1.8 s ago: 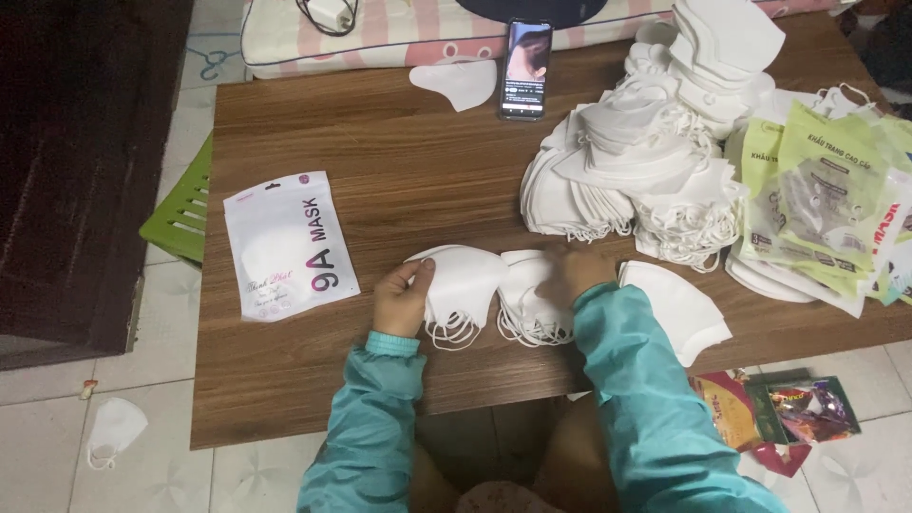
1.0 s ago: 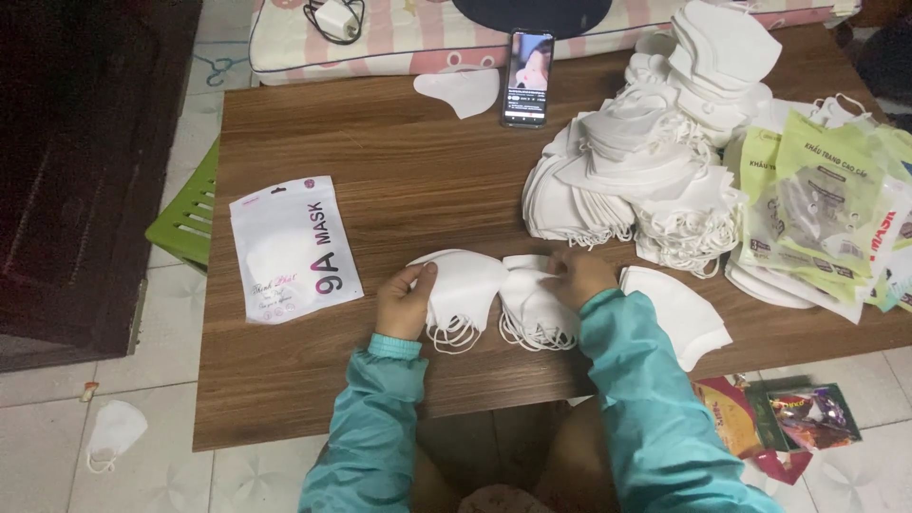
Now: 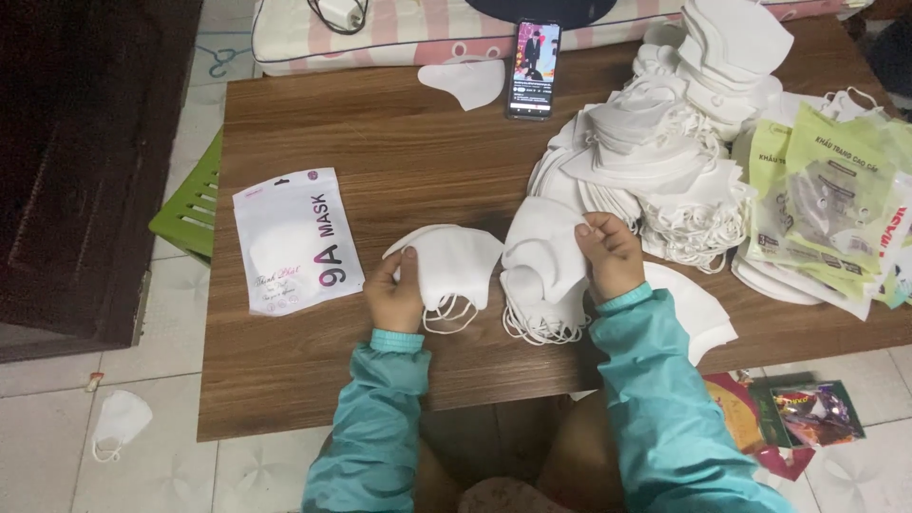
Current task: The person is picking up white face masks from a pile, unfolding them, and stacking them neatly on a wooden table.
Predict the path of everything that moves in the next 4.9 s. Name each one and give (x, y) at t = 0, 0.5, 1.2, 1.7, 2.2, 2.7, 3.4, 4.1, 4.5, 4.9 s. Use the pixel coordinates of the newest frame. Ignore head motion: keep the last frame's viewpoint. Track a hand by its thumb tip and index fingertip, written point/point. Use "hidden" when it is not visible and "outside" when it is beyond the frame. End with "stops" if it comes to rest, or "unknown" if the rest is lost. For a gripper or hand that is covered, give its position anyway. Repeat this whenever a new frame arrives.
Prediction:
stack of white face masks: (447, 268) (453, 284) (457, 286) (465, 284) (457, 278) (457, 286) (464, 293) (468, 290) (456, 272) (454, 273)
white face mask: (546, 248) (510, 282) (486, 283) (472, 278) (463, 271) hidden hidden hidden hidden hidden
white face mask: hidden hidden hidden (539, 290) (540, 281) (508, 292) (491, 296) (494, 294) (459, 263) (457, 264)
white face mask: hidden hidden hidden hidden hidden hidden hidden hidden (528, 288) (541, 272)
left hand: (407, 252)/(414, 251) (440, 260)/(446, 259) (443, 263)/(452, 265) (428, 259)/(437, 259) (418, 255)/(426, 256) (445, 261)/(449, 263) (456, 272)/(456, 271) (468, 290)/(476, 272) (437, 269)/(436, 252) (438, 263)/(438, 252)
right hand: (584, 225)/(579, 222) (526, 257)/(526, 252) (526, 269)/(530, 261) (538, 290)/(547, 249) (560, 257)/(560, 245) (524, 268)/(526, 259) (498, 279)/(508, 261) (514, 262)/(514, 254) (526, 302)/(535, 260) (561, 266)/(562, 245)

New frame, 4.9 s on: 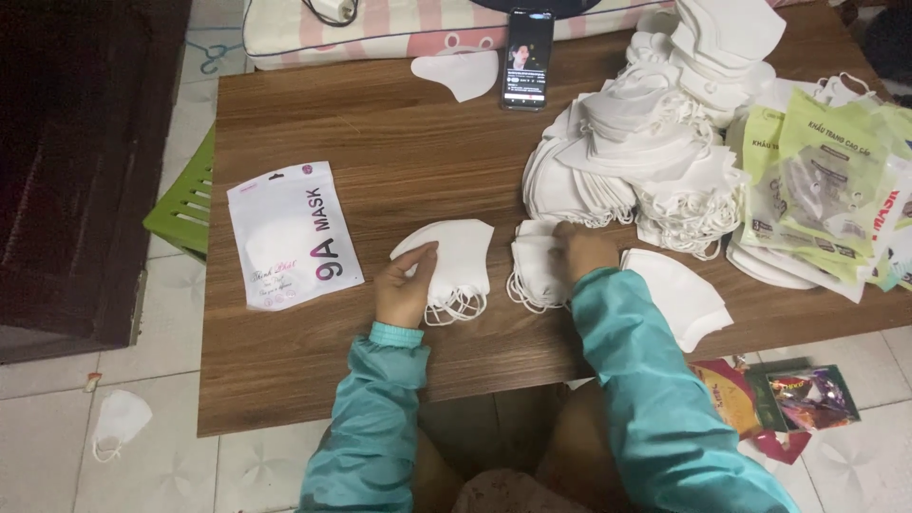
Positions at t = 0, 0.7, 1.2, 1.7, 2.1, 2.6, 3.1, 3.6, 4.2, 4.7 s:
stack of white face masks: (450, 264) (463, 280) (459, 276) (459, 277) (459, 276) (458, 276) (458, 276) (458, 273) (458, 276) (465, 280)
white face mask: (539, 262) (489, 294) (473, 279) (473, 279) (474, 279) (472, 278) (471, 277) (470, 274) hidden hidden
white face mask: hidden hidden (539, 260) (539, 260) (539, 260) (540, 261) (538, 262) (546, 258) (503, 279) (490, 291)
left hand: (433, 254)/(433, 243) (466, 275)/(462, 270) (443, 263)/(442, 261) (443, 264)/(444, 263) (442, 264)/(443, 262) (436, 261)/(440, 262) (433, 259)/(436, 261) (431, 258)/(434, 258) (446, 256)/(451, 258) (460, 267)/(461, 268)
right hand: (558, 256)/(559, 234) (496, 278)/(497, 269) (547, 264)/(557, 228) (548, 263)/(560, 229) (548, 263)/(564, 232) (553, 260)/(566, 238) (556, 259)/(558, 247) (564, 239)/(565, 220) (513, 257)/(514, 247) (499, 268)/(500, 259)

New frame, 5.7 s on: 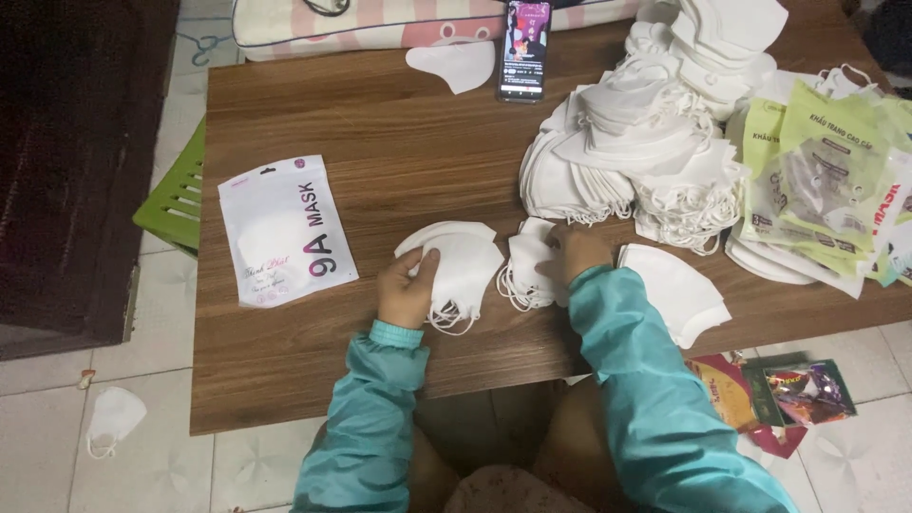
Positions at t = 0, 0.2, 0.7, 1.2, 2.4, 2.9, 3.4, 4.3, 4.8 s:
white face mask: (536, 256) (537, 256) (541, 256) (538, 251) (469, 265) (471, 269) (471, 271) (463, 264) hidden
white face mask: hidden hidden hidden hidden (538, 255) (538, 255) (541, 256) (537, 240) (495, 283)
left hand: (428, 254)/(433, 251) (426, 255)/(431, 252) (428, 256)/(432, 254) (427, 250)/(429, 248) (438, 253)/(439, 249) (440, 254)/(441, 253) (440, 257)/(444, 255) (435, 252)/(436, 250) (451, 259)/(453, 258)
right hand: (544, 266)/(552, 244) (550, 258)/(555, 237) (547, 254)/(554, 232) (551, 232)/(553, 222) (545, 247)/(553, 226) (549, 257)/(564, 224) (551, 259)/(565, 231) (547, 226)/(548, 219) (501, 268)/(502, 262)

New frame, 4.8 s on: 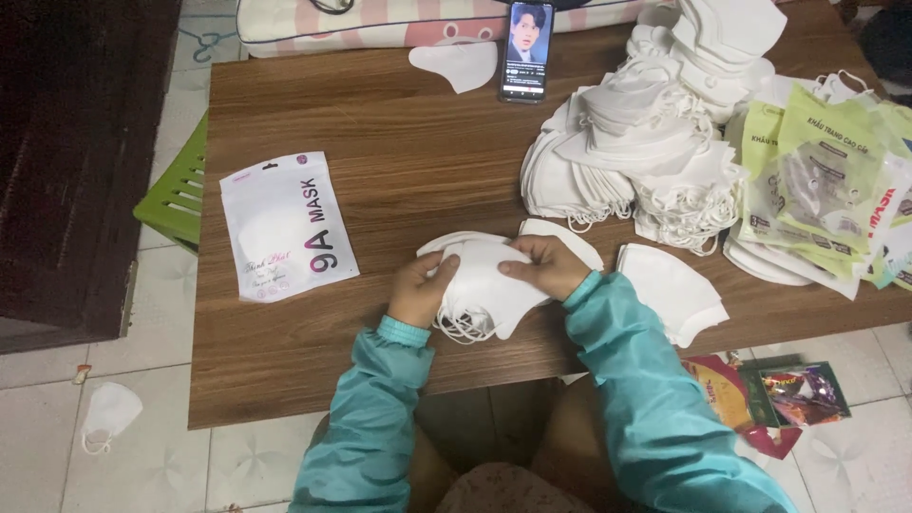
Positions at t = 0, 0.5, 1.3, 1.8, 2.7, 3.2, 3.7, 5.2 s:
white face mask: hidden hidden (540, 256) (538, 262) (542, 247) (548, 228) (511, 271) (486, 268)
right hand: (501, 269)/(502, 262) (503, 259)/(504, 252) (554, 259)/(562, 238) (559, 253)/(562, 237) (564, 224)/(563, 215) (582, 202)/(586, 198) (524, 237)/(523, 227) (544, 247)/(552, 226)

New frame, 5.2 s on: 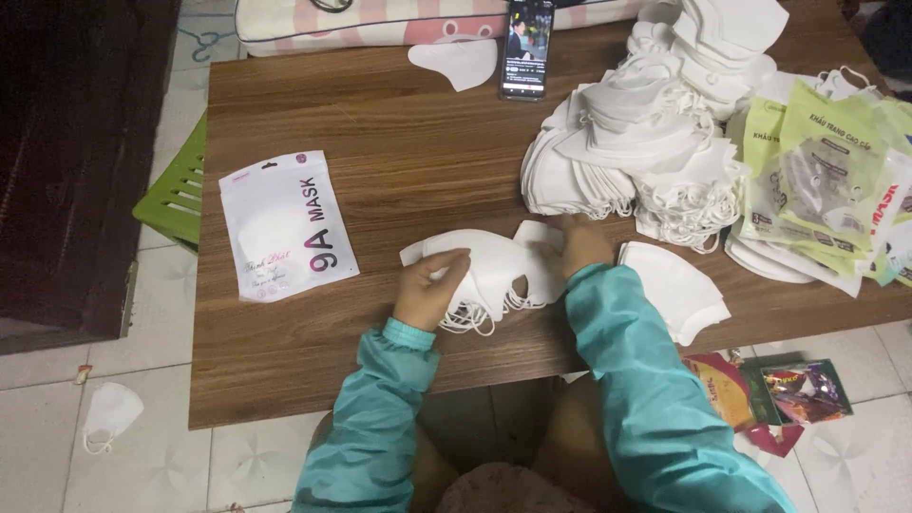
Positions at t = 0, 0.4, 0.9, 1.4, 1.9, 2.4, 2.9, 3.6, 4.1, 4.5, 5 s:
white face mask: (486, 268) (480, 270) (466, 258) (466, 259) hidden hidden hidden hidden hidden hidden hidden
white face mask: (543, 254) (541, 257) (539, 238) (541, 243) (509, 279) (487, 266) (483, 259) (486, 269) (514, 232) (506, 273) (489, 273)
left hand: (468, 264)/(467, 254) (460, 258)/(464, 257) (451, 253)/(453, 249) (451, 254)/(454, 250) (468, 257)/(471, 259) (444, 248)/(455, 254) (437, 249)/(447, 249) (447, 259)/(453, 253) (440, 251)/(446, 251) (447, 253)/(450, 255) (450, 256)/(452, 257)
right hand: (544, 247)/(551, 226) (567, 246)/(564, 236) (563, 215)/(567, 213) (566, 220)/(566, 216) (523, 237)/(519, 230) (509, 251)/(517, 235) (511, 244)/(523, 225) (504, 262)/(514, 237) (549, 217)/(561, 210) (527, 246)/(537, 234) (515, 247)/(521, 238)

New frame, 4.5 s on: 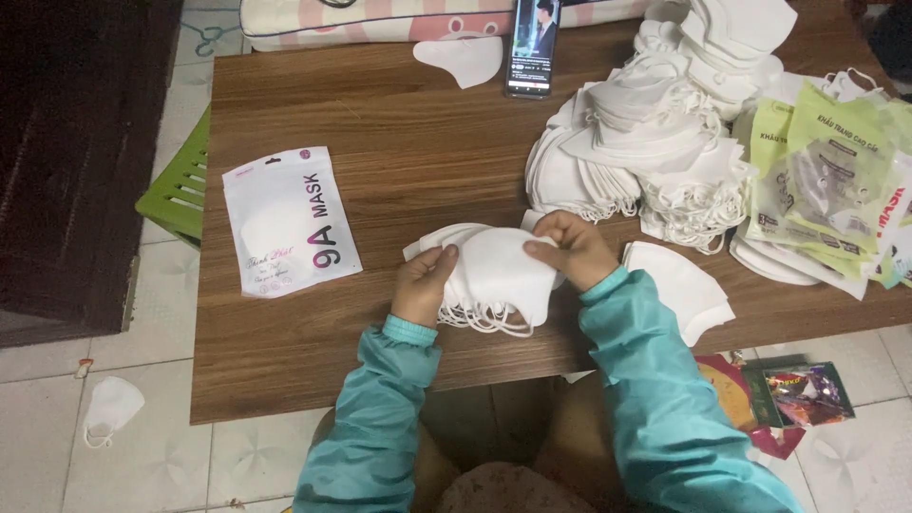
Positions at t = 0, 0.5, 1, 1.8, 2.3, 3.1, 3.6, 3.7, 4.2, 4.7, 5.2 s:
stack of white face masks: (459, 268) (463, 271) (464, 278) (466, 276) (459, 267) (462, 275) (478, 277) (478, 277) (456, 280) (500, 258) (533, 263)
white face mask: (507, 271) (491, 271) (485, 277) (473, 271) (462, 261) hidden hidden hidden hidden hidden hidden
white face mask: (553, 242) (553, 242) (545, 250) (532, 285) (523, 246) (488, 274) (477, 274) (473, 277) (401, 231) (406, 234) (445, 247)
left hand: (449, 250)/(452, 253) (451, 254)/(453, 254) (453, 257)/(453, 259) (445, 249)/(438, 248) (429, 243)/(437, 239) (437, 247)/(446, 243) (451, 248)/(460, 244) (456, 251)/(462, 245) (360, 232)/(364, 224) (374, 234)/(380, 230) (403, 237)/(409, 232)
right hand: (529, 244)/(539, 232) (517, 246)/(523, 236) (551, 251)/(575, 225) (543, 268)/(552, 252) (556, 221)/(561, 212) (514, 249)/(515, 241) (506, 250)/(509, 245) (505, 252)/(508, 245) (463, 270)/(470, 255) (465, 307)/(479, 285) (540, 248)/(540, 220)

